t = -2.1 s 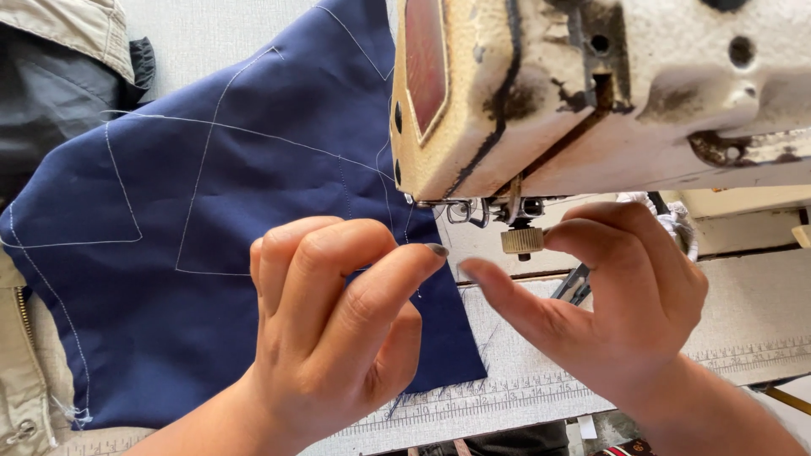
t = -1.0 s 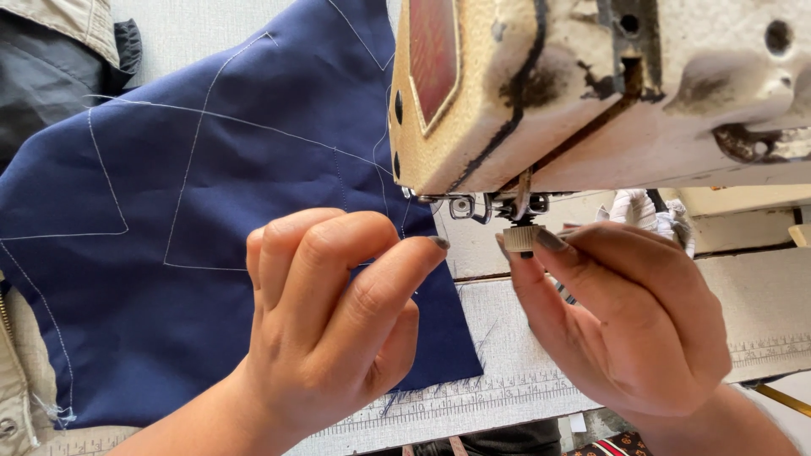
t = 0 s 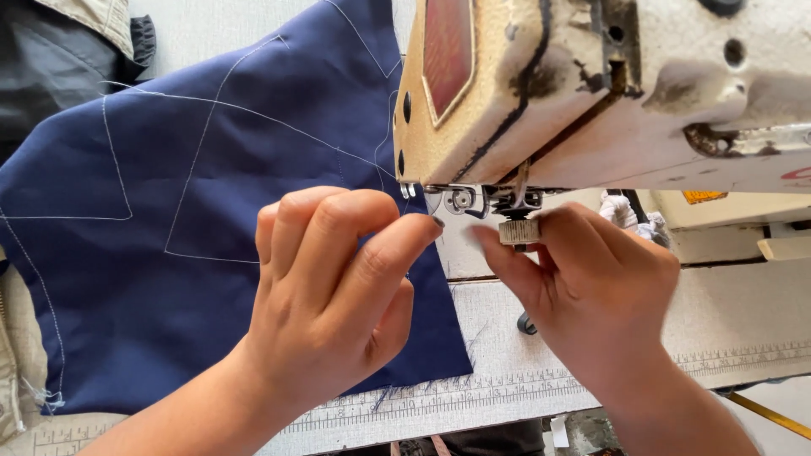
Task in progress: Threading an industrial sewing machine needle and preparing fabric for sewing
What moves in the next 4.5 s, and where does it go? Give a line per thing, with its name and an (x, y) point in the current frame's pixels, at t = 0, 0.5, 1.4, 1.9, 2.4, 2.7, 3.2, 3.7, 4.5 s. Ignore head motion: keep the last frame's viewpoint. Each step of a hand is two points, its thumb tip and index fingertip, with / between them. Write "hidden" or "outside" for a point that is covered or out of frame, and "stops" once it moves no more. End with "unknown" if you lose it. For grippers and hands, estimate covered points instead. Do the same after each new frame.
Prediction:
navy blue fabric piece: (228, 213) (228, 213) (228, 213) (228, 213) (228, 213) (228, 213) (228, 213) (228, 213) (234, 196)
left hand: (379, 250)/(422, 223) (367, 229)/(413, 219) (354, 224)/(401, 219) (340, 221)/(392, 213) (326, 210)/(378, 214) (335, 218)/(387, 204) (346, 243)/(388, 190) (346, 237)/(385, 191) (377, 240)/(372, 195)
right hand: (479, 230)/(562, 275) (493, 236)/(559, 235) (496, 258)/(569, 259) (466, 237)/(538, 240) (506, 219)/(558, 279) (498, 222)/(546, 229) (469, 246)/(538, 243) (467, 257)/(524, 275) (437, 302)/(439, 267)

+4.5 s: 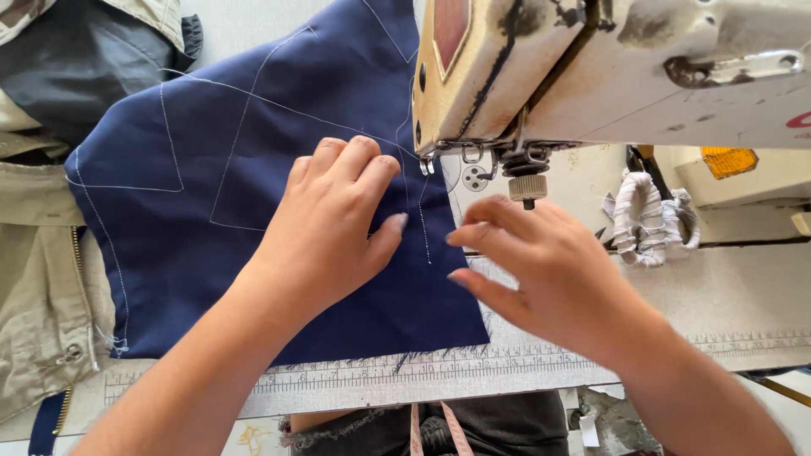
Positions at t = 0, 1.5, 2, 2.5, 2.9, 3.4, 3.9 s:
navy blue fabric piece: (266, 184) (268, 153) (275, 149) (271, 145) (272, 147) (266, 135) (276, 135)
left hand: (396, 221)/(391, 178) (411, 197)/(398, 119) (427, 238)/(392, 133) (430, 257)/(391, 129) (428, 253)/(390, 127) (427, 237)/(386, 113) (429, 226)/(393, 107)

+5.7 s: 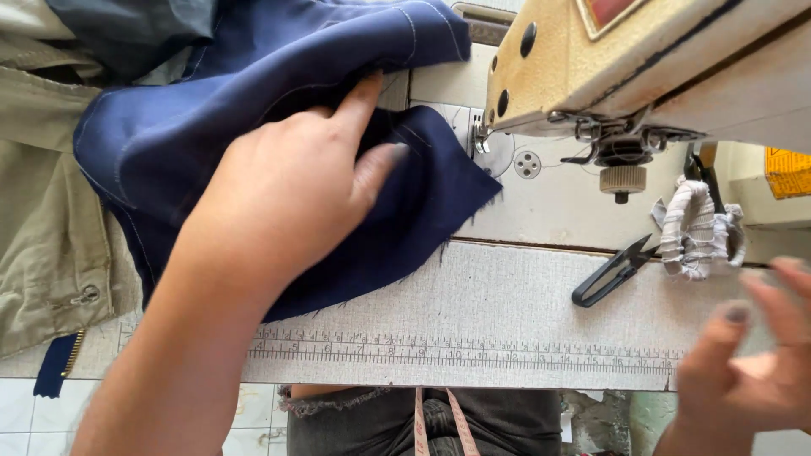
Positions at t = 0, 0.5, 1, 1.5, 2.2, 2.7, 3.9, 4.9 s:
navy blue fabric piece: (291, 133) (280, 168) (278, 187) (284, 194) (278, 189) (274, 190) (304, 164) (307, 169)
white sewing thread: hidden hidden hidden hidden hidden hidden (596, 211) (557, 201)
left hand: (398, 160)/(371, 85) (386, 211)/(374, 108) (386, 156)/(357, 75) (383, 158)/(363, 75) (382, 156)/(364, 75) (383, 157)/(363, 76) (380, 158)/(365, 60) (385, 158)/(373, 61)
right hand: (705, 308)/(702, 279) (437, 308)/(420, 242) (432, 323)/(430, 261) (432, 329)/(432, 264) (436, 330)/(435, 263) (436, 333)/(434, 266) (693, 228)/(689, 215) outside

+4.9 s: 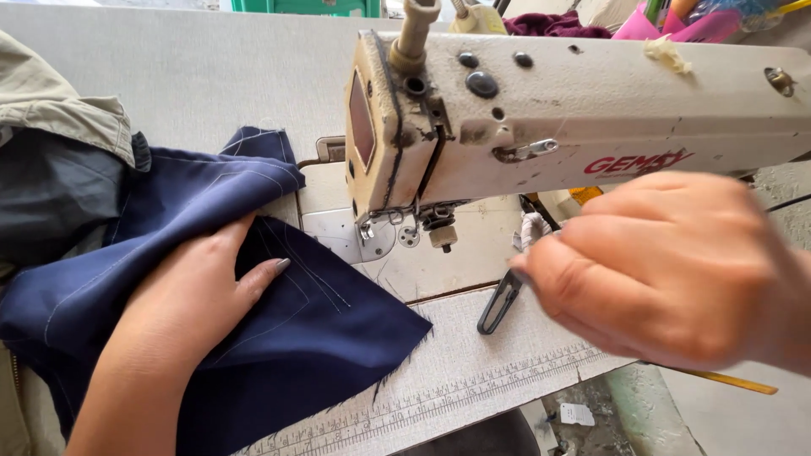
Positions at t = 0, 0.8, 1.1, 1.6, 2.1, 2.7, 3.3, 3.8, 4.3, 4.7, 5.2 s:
navy blue fabric piece: (228, 291) (220, 288) (223, 288) (230, 300) (200, 318) stops
white sewing thread: (384, 263) hidden hidden (470, 297) (488, 246) (449, 220) (434, 224) (435, 224) (423, 228) (412, 226) (415, 223)
left hand: (284, 264)/(256, 196) (253, 268)/(248, 222) (266, 275)/(258, 227) (276, 265)/(271, 267) (494, 222)/(459, 207) (425, 204)/(414, 223) (429, 207)/(421, 229) (429, 188)/(427, 217) (411, 244)/(408, 230) (419, 242)/(373, 225) (409, 209)/(389, 250)

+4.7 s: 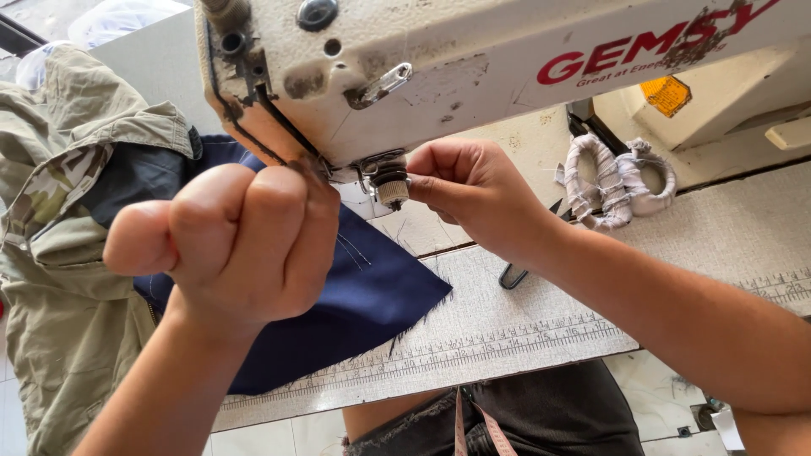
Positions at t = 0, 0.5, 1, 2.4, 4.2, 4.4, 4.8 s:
white sewing thread: (361, 180) (354, 178) (354, 178) (389, 208) hidden hidden (219, 346)
left hand: (337, 201)/(282, 190) (288, 172)/(289, 216) (285, 161)/(281, 199) (340, 175)/(347, 198) unknown
right hand: (405, 184)/(413, 192) (421, 192)/(417, 198) (432, 194)/(440, 208) (390, 275)/(379, 278) (482, 224)/(478, 212) (489, 218)/(482, 207) (406, 276)/(395, 254)

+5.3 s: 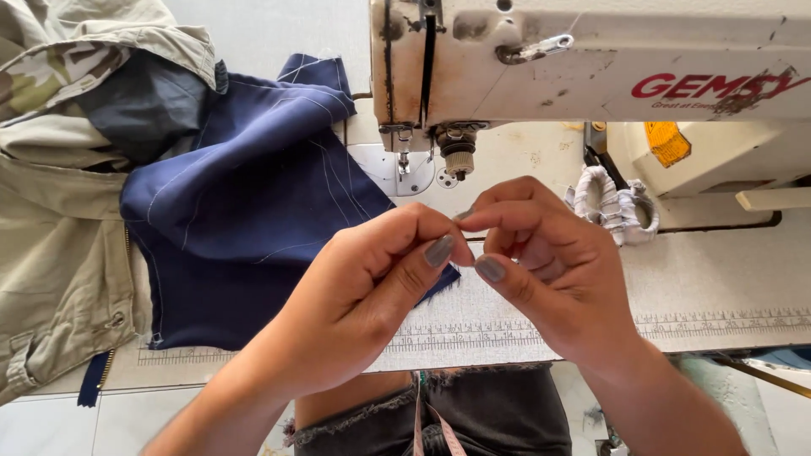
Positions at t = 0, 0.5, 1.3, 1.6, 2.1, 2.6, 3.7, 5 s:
white sewing thread: (471, 239) (454, 237) (466, 235) (470, 230) (466, 207) (467, 218) (420, 148) (431, 132)
left hand: (447, 249)/(464, 268) (445, 240)/(451, 196) (446, 239)/(461, 231) (452, 234)/(462, 238) (447, 212)/(456, 214) (454, 227)/(464, 219) (406, 167)/(413, 167) (411, 163)/(418, 157)
right hand: (482, 264)/(470, 226) (460, 256)/(464, 239) (479, 222)/(479, 215) (484, 207)/(485, 211) (509, 215)/(484, 174) (474, 216)/(481, 204) (503, 156)/(510, 150) (470, 100)/(469, 116)

